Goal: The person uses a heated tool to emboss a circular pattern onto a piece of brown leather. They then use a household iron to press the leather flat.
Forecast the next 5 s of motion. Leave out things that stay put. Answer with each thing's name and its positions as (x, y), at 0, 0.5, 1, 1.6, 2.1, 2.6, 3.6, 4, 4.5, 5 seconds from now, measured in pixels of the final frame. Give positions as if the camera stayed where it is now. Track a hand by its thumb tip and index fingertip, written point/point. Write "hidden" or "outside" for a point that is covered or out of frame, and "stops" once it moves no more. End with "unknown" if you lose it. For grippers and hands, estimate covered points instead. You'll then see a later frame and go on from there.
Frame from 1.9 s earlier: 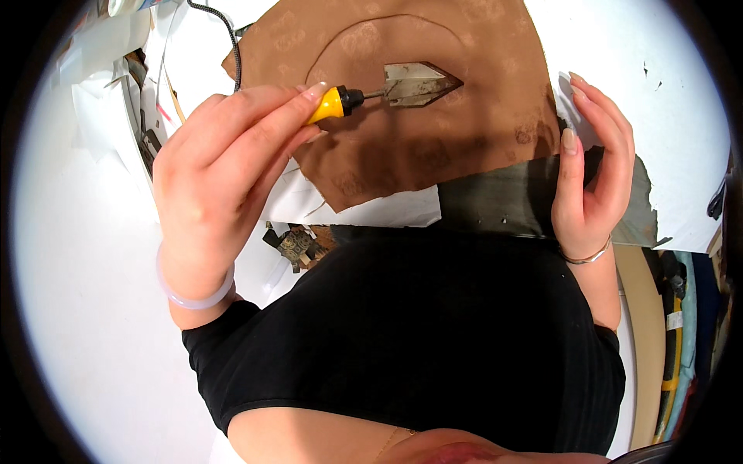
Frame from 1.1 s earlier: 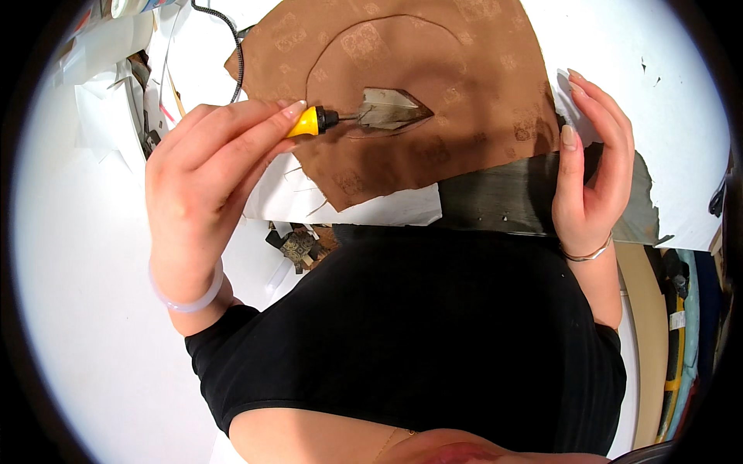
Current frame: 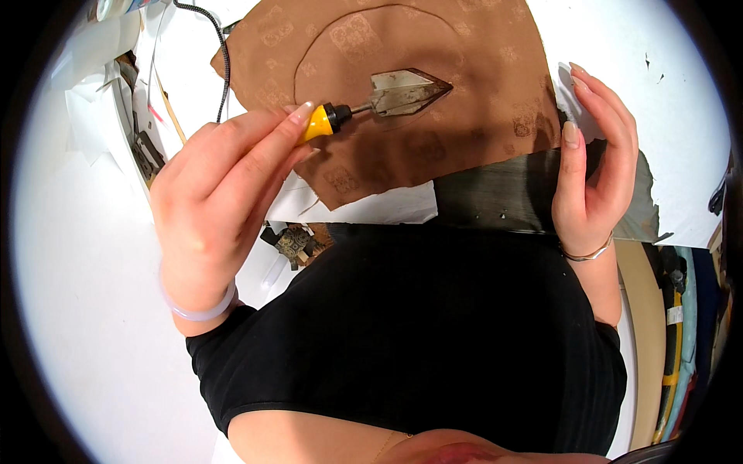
yellow-handled mini iron: (334, 116) (348, 115) (358, 104) (348, 118) (314, 135) (314, 136) (312, 118) (326, 110) (351, 92) (356, 106)
left hand: (297, 150)/(302, 112) (310, 157)/(307, 123) (322, 159)/(322, 119) (303, 165)/(306, 125) (288, 169)/(276, 130) (277, 171)/(274, 136) (276, 161)/(274, 123) (290, 151)/(285, 116) (316, 143)/(315, 97) (316, 153)/(320, 109)

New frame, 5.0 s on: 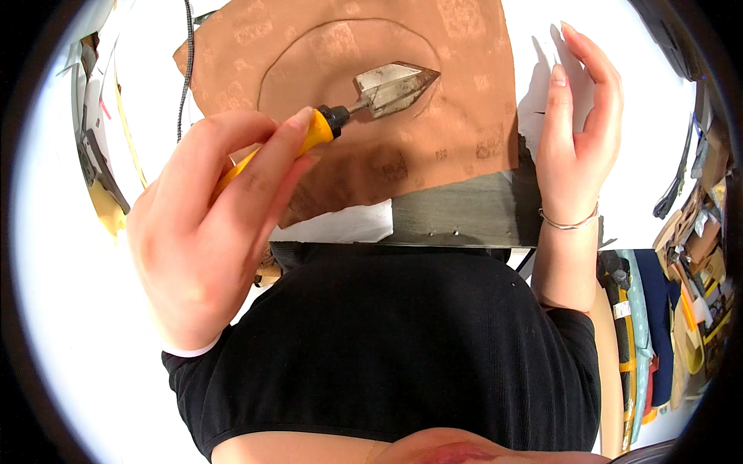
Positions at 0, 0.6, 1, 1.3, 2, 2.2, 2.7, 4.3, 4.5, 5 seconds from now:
yellow-handled mini iron: (332, 119) (331, 60) (323, 54) (322, 58) (328, 37) (324, 37) (306, 39) (337, 45) (327, 63) (300, 102)
left hand: (281, 168)/(296, 119) (260, 93)/(288, 50) (253, 96)/(272, 53) (250, 97)/(278, 51) (238, 63)/(292, 19) (230, 64)/(280, 17) (224, 78)/(256, 31) (249, 56)/(299, 21) (240, 79)/(288, 42) (220, 129)/(254, 88)

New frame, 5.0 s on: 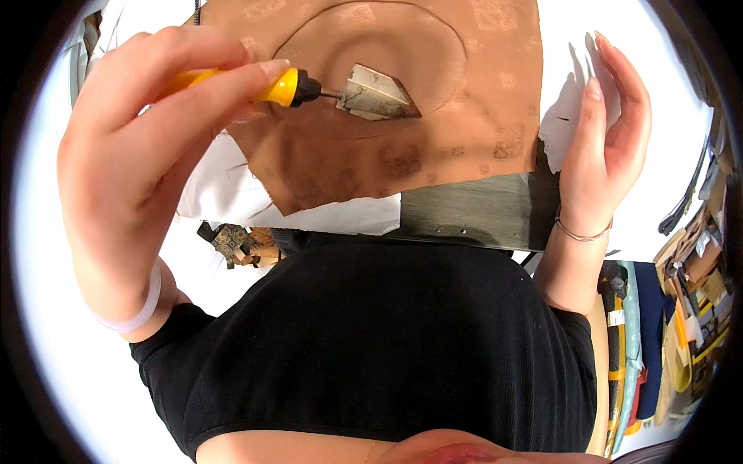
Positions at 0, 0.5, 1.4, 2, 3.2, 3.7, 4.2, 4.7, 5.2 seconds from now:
yellow-handled mini iron: (304, 88) (300, 58) (289, 65) (301, 50) (299, 53) (292, 50) (310, 42) (310, 37) (321, 32)
left hand: (216, 115)/(253, 72) (236, 108)/(251, 58) (232, 125)/(241, 73) (236, 96)/(256, 47) (231, 109)/(242, 60) (226, 100)/(239, 56) (237, 92)/(256, 50) (233, 81)/(254, 36) (241, 74)/(263, 28)
right hand: (595, 85)/(604, 46) (595, 85)/(603, 46) (570, 93)/(554, 43) (539, 59)/(474, 11) (531, 71)/(485, 13) (529, 73)/(489, 19) unknown

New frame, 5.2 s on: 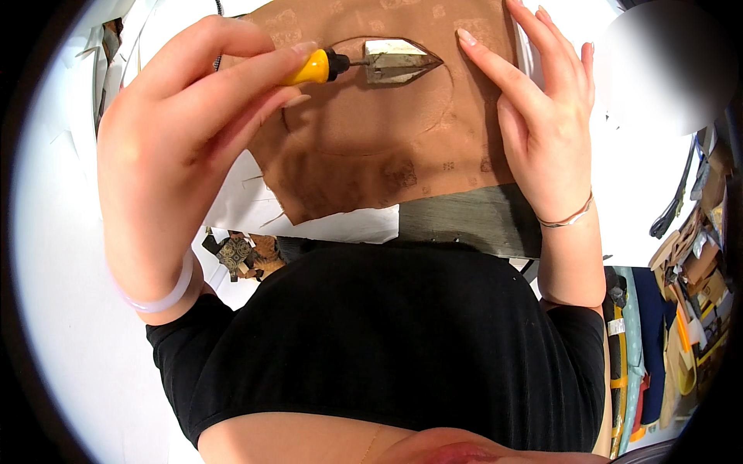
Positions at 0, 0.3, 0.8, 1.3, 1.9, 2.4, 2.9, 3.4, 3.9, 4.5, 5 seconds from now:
yellow-handled mini iron: (334, 64) (341, 80) (328, 64) (331, 78) (352, 110) (344, 139) (331, 152) (293, 160) (152, 75) hidden hidden
left hand: (267, 96)/(288, 58) (277, 115)/(297, 76) (270, 95)/(287, 59) (275, 116)/(289, 78) (291, 150)/(307, 114) (277, 169)/(295, 135) (259, 192)/(282, 157) (221, 188)/(240, 157) (157, 105)/(109, 11) unknown
right hand: (504, 86)/(468, 38) (502, 86)/(471, 41) (506, 89)/(472, 43) (507, 84)/(474, 42) (508, 83)/(474, 39) (510, 80)/(477, 43) (511, 79)/(478, 41) (513, 74)/(476, 35) (539, 127)/(484, 55) unknown

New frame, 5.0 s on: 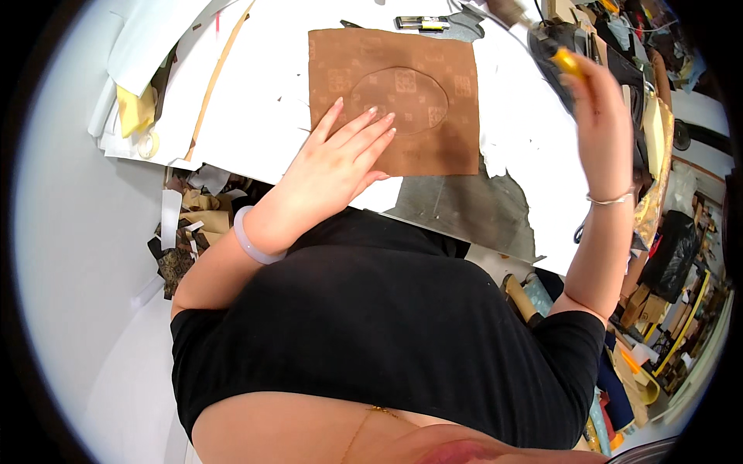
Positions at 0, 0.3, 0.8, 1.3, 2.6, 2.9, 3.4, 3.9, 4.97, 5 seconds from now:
yellow-handled mini iron: (550, 48) (471, 96) (476, 101) (473, 92) (458, 58) (474, 57) (439, 79) (402, 90) (386, 86) (386, 88)
brown patterned leather piece: (397, 101) (397, 101) (397, 101) (397, 101) (385, 100) (380, 104) (334, 108) stops
left hand: (379, 176)/(391, 132) (376, 194)/(388, 141) (381, 189)/(396, 136) (379, 193)/(394, 141) (343, 63)/(332, 72) (329, 69)/(322, 66) (270, 86)/(222, 57) (322, 169)/(323, 142) (316, 176)/(320, 154) (315, 176)/(319, 154)
right hand: (571, 81)/(573, 58) (499, 112)/(500, 96) (502, 118)/(502, 105) (496, 113)/(496, 101) (467, 86)/(459, 78) (479, 85)/(470, 76) (466, 101)/(463, 86) (445, 114)/(426, 91) (425, 101)/(411, 84) (425, 103)/(411, 86)

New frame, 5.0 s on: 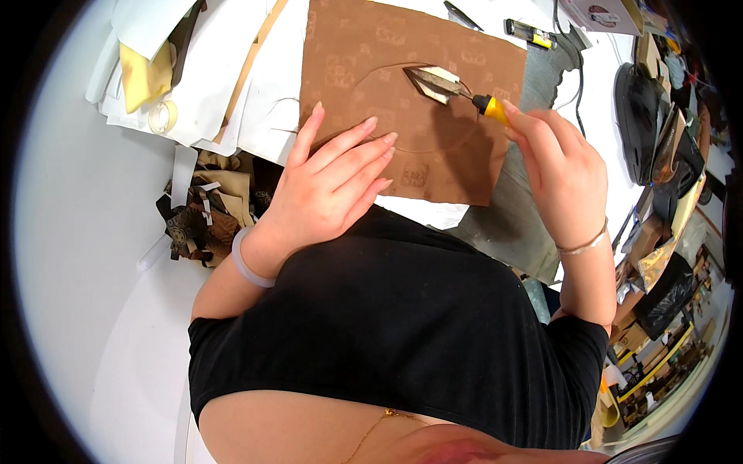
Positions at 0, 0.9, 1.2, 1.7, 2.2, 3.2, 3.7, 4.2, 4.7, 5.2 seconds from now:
yellow-handled mini iron: (482, 103) (474, 120) (474, 126) (473, 121) (481, 107) (474, 101) (470, 88) (465, 53) (450, 89) (437, 66)
left hand: (375, 181)/(385, 157) (372, 178)/(386, 156) (372, 178)/(384, 156) (371, 178)/(384, 156) (380, 181)/(391, 150) (378, 183)/(390, 151) (377, 181)/(390, 151) (376, 182)/(389, 152) (382, 195)/(398, 158) (383, 195)/(397, 156)
right hand: (519, 135)/(513, 114) (492, 159)/(502, 144) (487, 165)/(499, 151) (490, 157)/(505, 155) (509, 144)/(507, 121) (518, 131)/(503, 103) (518, 121)/(494, 91) (513, 85)/(494, 59) (504, 115)/(479, 90) (494, 98)/(467, 69)

